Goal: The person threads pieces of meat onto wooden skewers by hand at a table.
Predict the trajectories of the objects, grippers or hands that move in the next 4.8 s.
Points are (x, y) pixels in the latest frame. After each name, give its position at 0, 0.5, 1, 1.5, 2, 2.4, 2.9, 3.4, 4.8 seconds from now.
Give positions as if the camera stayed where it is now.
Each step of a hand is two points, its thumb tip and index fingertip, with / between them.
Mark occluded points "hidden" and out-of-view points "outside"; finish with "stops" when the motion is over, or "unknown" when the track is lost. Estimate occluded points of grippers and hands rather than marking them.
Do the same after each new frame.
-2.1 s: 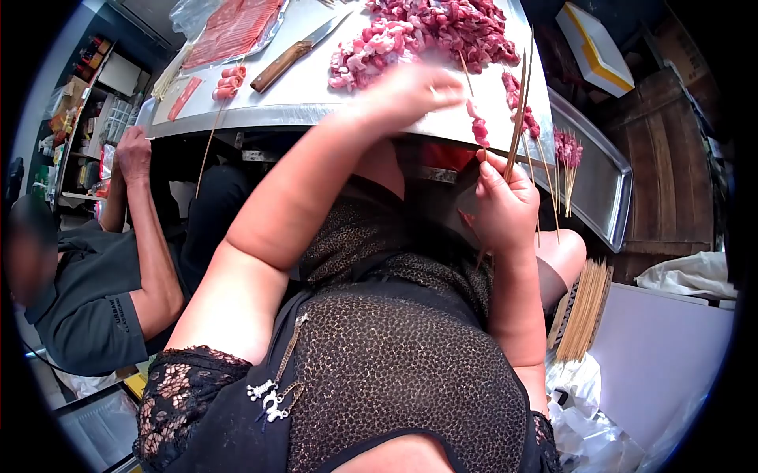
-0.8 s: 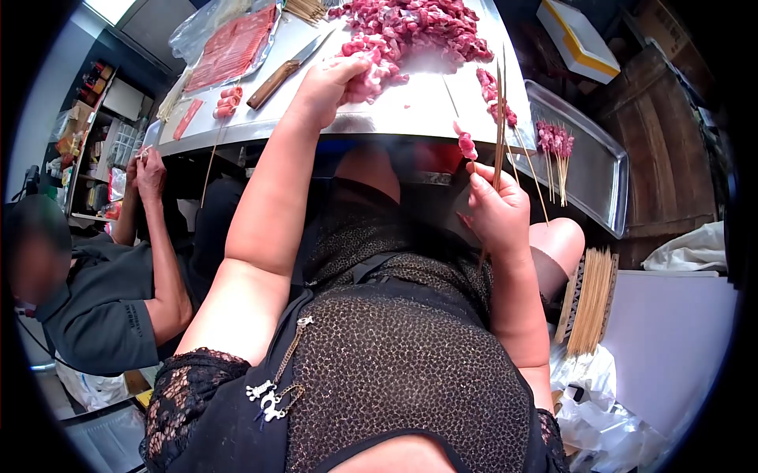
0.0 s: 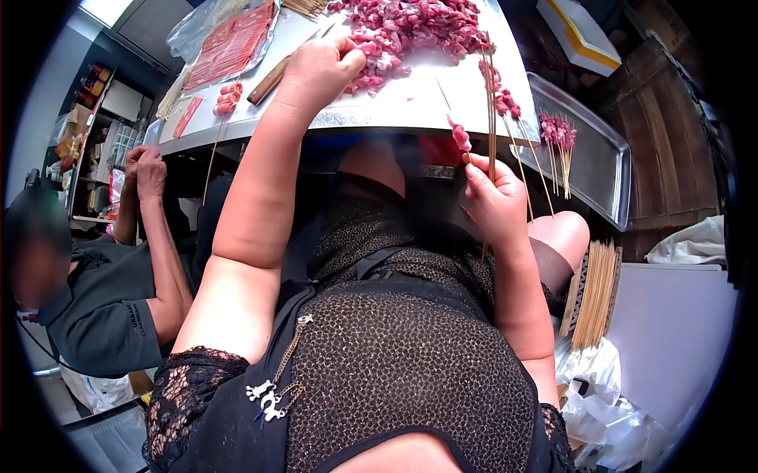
wooden skewer with meat: (458, 132) (409, 88) (438, 99) (465, 108) (450, 125) (454, 124) (463, 117) (452, 127) (451, 137)
bunch of bare wooden skewers: (491, 142) (413, 81) (448, 86) (489, 111) (479, 124) (482, 123) (496, 122) (479, 130) (482, 145)
pale fatty meat piece: (359, 52) (356, 83) (350, 65) (389, 55) (401, 54) (413, 52) (431, 52) (404, 56) (421, 69)
left hand: (360, 58)/(352, 58) (352, 94)/(354, 101) (345, 68)/(361, 64) (385, 52)/(402, 54) (397, 54)/(411, 52) (413, 58)/(428, 61) (429, 61)/(445, 62) (406, 55)/(422, 59) (413, 67)/(430, 66)
right hand: (470, 168)/(464, 158) (438, 103)/(439, 105) (465, 114)/(462, 111) (486, 140)/(483, 129) (473, 163)/(468, 150) (476, 162)/(471, 147) (479, 158)/(473, 143) (477, 167)/(475, 150) (467, 180)/(468, 163)

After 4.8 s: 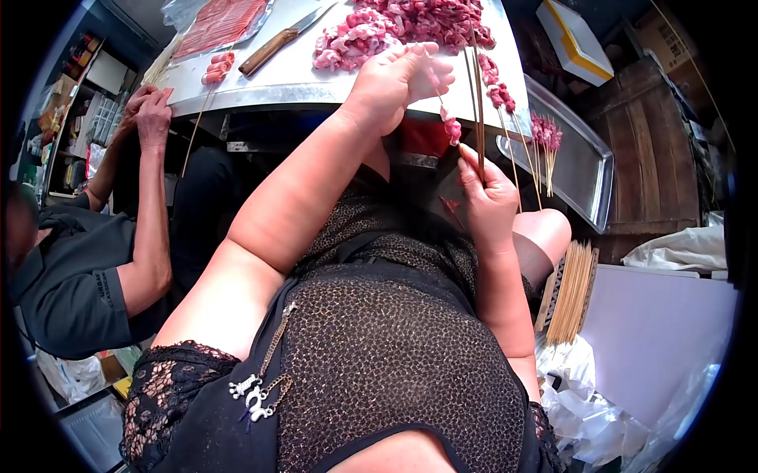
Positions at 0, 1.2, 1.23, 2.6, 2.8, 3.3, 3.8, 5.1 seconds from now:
wooden skewer with meat: (449, 122) (440, 119) (439, 117) (437, 118) (436, 114) (442, 105) (456, 100) (500, 103)
bunch of bare wooden skewers: (480, 132) (476, 122) (475, 122) (481, 141) (479, 139) (486, 140) (502, 141) (524, 132)
pale fatty meat piece: (428, 52) (432, 96) (432, 95) (423, 65) (421, 60) (430, 64) (448, 63) (488, 69)
left hand: (421, 49)/(436, 50) (422, 71)/(440, 73) (424, 72)/(441, 75) (417, 53)/(436, 68) (421, 56)/(445, 78) (433, 80)/(456, 97) (463, 113)/(474, 125) (406, 57)/(396, 57)
right hand: (462, 165)/(463, 149) (449, 148)/(440, 138) (449, 148)/(440, 137) (455, 181)/(447, 166) (454, 175)/(447, 160) (458, 174)/(453, 159) (470, 170)/(464, 156) (512, 150)/(498, 145)

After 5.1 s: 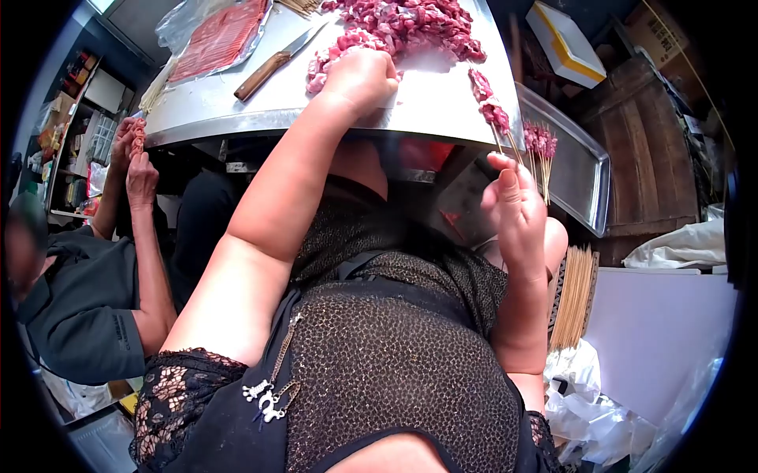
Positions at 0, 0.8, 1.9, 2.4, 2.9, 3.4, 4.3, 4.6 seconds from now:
bunch of bare wooden skewers: (515, 151) (465, 123) (444, 143) (444, 142) (447, 141) (451, 142) (440, 117) (456, 116)
wooden skewer with meat: hidden (445, 113) (410, 136) (409, 134) (411, 134) (419, 136) (412, 116) (419, 109)
pink and white meat piece: hidden (362, 49) (367, 73) (371, 77) (376, 74) (384, 77) (392, 66) (401, 61)
left hand: (397, 78)/(388, 78) (370, 54)/(374, 45) (363, 74)/(373, 66) (368, 77)/(379, 66) (370, 75)/(384, 67) (376, 80)/(396, 81) (393, 73)/(406, 76) (407, 73)/(418, 75)
right hand: (503, 171)/(490, 165) (463, 150)/(463, 144) (439, 184)/(434, 173) (439, 185)/(434, 173) (436, 181)/(430, 171) (444, 183)/(438, 172) (430, 156)/(423, 144) (437, 153)/(428, 141)

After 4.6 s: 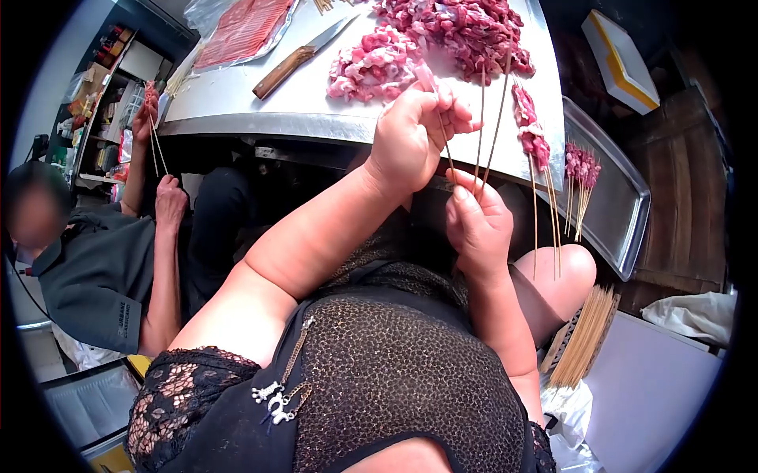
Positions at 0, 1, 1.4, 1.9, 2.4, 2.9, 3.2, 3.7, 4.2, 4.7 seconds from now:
bunch of bare wooden skewers: (486, 148) (512, 146) (486, 149) (481, 152) (482, 153) (485, 156) (479, 155) (484, 148) (480, 151) (475, 153)
wooden skewer with meat: (444, 135) (479, 134) (455, 145) (451, 154) (453, 161) (454, 160) (449, 163) (456, 168) (447, 164) (448, 166)
pink and white meat piece: (424, 78) (479, 135) (456, 149) (453, 161) (455, 166) (458, 166) (451, 168) (458, 171) (449, 169) (452, 172)
pink meat piece: hidden (423, 89) (419, 67) (417, 72) (420, 75) (422, 78) (430, 91) (426, 88) (428, 80) (418, 80)
left hand: (430, 92)/(443, 98) (429, 95)/(424, 88) (413, 66)/(427, 69) (407, 61)/(415, 62) unknown
right hand: (457, 189)/(449, 173) (485, 172)/(477, 160) (466, 184)/(458, 174) (467, 194)/(460, 183) (469, 197)/(464, 185) (472, 198)/(467, 183) (463, 199)/(456, 185) (471, 202)/(467, 187) (463, 201)/(455, 188) (461, 203)/(460, 183)

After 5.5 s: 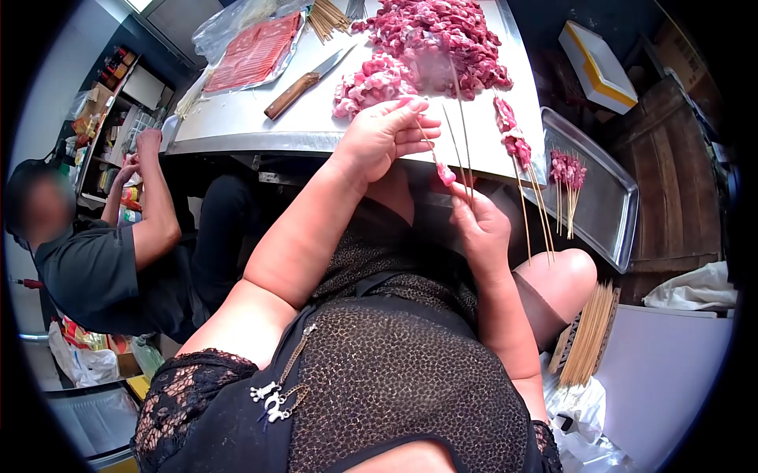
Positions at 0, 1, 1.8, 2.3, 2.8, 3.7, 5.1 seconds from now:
bunch of bare wooden skewers: (462, 154) (464, 158) (478, 160) (468, 160) (469, 163) (502, 150) (479, 161)
wooden skewer with meat: (442, 169) (444, 173) (447, 163) (440, 165) (439, 167) (471, 142) (450, 162)
pink and white meat piece: (445, 174) (446, 177) (449, 169) (442, 172) (442, 175) (472, 154) (453, 171)
pink meat piece: (416, 105) (410, 98) (423, 100) (422, 103) (426, 114) (471, 124) (446, 148)
red meat piece: hidden hidden hidden hidden hidden (444, 39) (423, 81)
left hand: (411, 98)/(426, 107) (407, 99)/(426, 105) (423, 99)/(450, 112) (415, 97)/(429, 97) (423, 113)/(440, 116) (451, 51)/(444, 40) (423, 84)/(426, 74)
right hand: (457, 201)/(454, 184) (462, 205)/(456, 191) (461, 197)/(455, 185) (451, 202)/(447, 188) (449, 202)/(444, 189) (475, 182)/(468, 169) (462, 201)/(457, 188)

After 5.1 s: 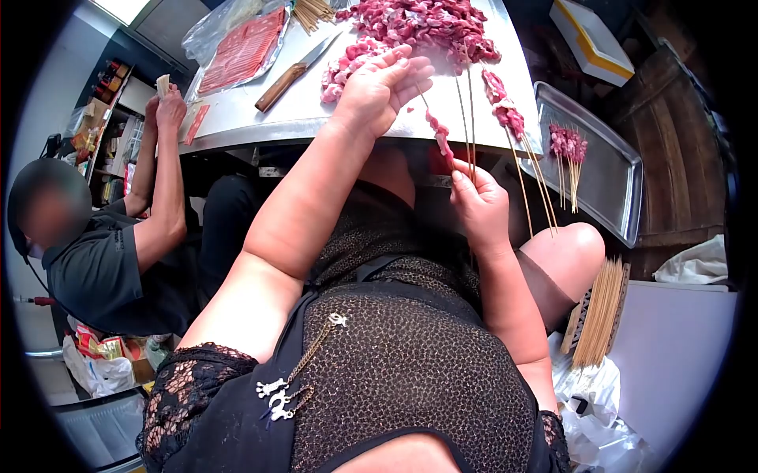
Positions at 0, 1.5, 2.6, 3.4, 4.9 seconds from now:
bunch of bare wooden skewers: (470, 134) (477, 126) (472, 128) (469, 128) (446, 142)
wooden skewer with meat: (441, 136) (451, 138) (440, 126) (438, 129) (417, 142)
red meat piece: (405, 58) (438, 101) (421, 95) (419, 98) hidden
left hand: (405, 60)/(408, 52) (427, 92)/(445, 94) (398, 67)/(415, 65) (392, 65)/(416, 66) (405, 89)/(411, 94)
right hand: (455, 175)/(450, 163) (463, 164)/(455, 152) (459, 171)/(453, 160) (456, 172)/(451, 160) (439, 193)/(434, 179)

